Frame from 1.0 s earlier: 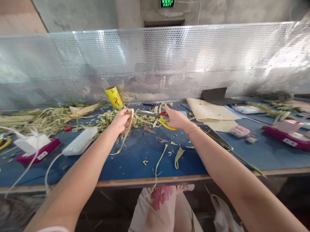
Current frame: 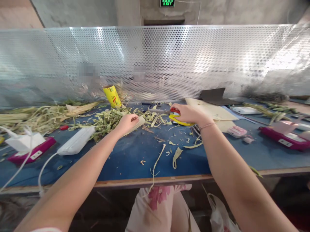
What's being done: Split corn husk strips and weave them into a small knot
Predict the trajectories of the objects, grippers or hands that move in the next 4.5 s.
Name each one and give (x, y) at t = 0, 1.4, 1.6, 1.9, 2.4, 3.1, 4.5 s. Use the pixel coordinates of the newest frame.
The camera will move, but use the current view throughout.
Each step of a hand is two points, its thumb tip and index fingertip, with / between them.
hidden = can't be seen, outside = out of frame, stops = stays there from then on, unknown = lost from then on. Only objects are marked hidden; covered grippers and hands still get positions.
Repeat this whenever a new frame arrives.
scissors with yellow and red handles: (170, 114) (173, 99) (162, 110) (165, 111) (165, 121) (162, 123) (163, 123)
left hand: (139, 120)/(140, 122) (138, 116)/(140, 117) (137, 116)/(139, 118) (138, 117)/(136, 122) (139, 122)/(133, 122) (143, 125)/(138, 124) (143, 126)/(138, 124)
right hand: (171, 118)/(171, 111) (164, 105)/(170, 97) (159, 116)/(161, 110) (164, 117)/(165, 109) (164, 127)/(162, 120) (163, 129)/(160, 124) (165, 129)/(162, 123)

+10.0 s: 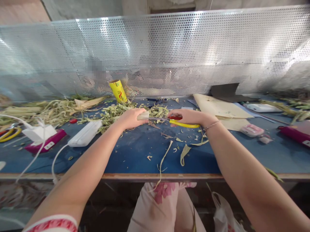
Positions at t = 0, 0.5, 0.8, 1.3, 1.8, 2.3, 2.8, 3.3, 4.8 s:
pale green corn husk: (142, 117) (142, 117) (142, 117) (139, 112) (146, 118) (156, 129) (153, 129) stops
scissors with yellow and red handles: (169, 119) (169, 119) (170, 119) (172, 118) (182, 123) stops
left hand: (148, 122)/(146, 114) (148, 122)/(146, 113) (148, 122)/(147, 113) (143, 115)/(141, 106) (148, 107)/(144, 105) (157, 114)/(156, 114) (155, 112)/(155, 114) (156, 115)/(156, 113) (154, 114)/(153, 117)
right hand: (171, 125)/(166, 119) (171, 125)/(167, 119) (172, 124)/(169, 120) (172, 122)/(171, 118) (159, 109)/(158, 109) (154, 115)/(161, 117) (156, 116)/(159, 119) (156, 114)/(160, 118) (155, 115)/(155, 117)

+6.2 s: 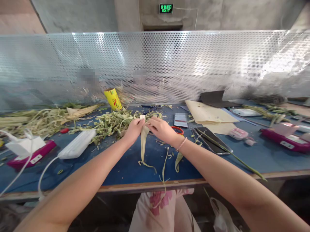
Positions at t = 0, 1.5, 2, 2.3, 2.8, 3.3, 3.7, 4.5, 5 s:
pale green corn husk: (144, 136) (148, 137) (146, 137) (146, 136) (148, 135) (148, 135) (146, 134) (150, 135) (152, 130)

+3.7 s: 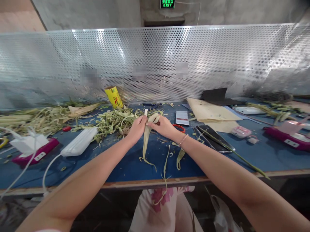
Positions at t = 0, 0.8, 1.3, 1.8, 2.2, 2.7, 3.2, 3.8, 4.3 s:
pale green corn husk: (147, 131) (151, 133) (153, 128) (151, 129) (150, 130) (149, 128) (148, 127) (148, 130) (147, 133)

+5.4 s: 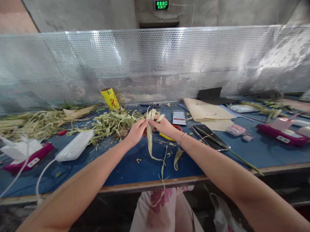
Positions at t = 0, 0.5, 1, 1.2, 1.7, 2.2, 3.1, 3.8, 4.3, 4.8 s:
right hand: (146, 121)/(146, 123) (146, 122)/(147, 126) (149, 126)/(147, 127) (147, 125)/(147, 126) (148, 123)/(151, 127) (148, 125)/(150, 128) (146, 124)/(151, 128) (148, 125)/(145, 127) (149, 123)/(149, 126) (146, 120)/(150, 127)

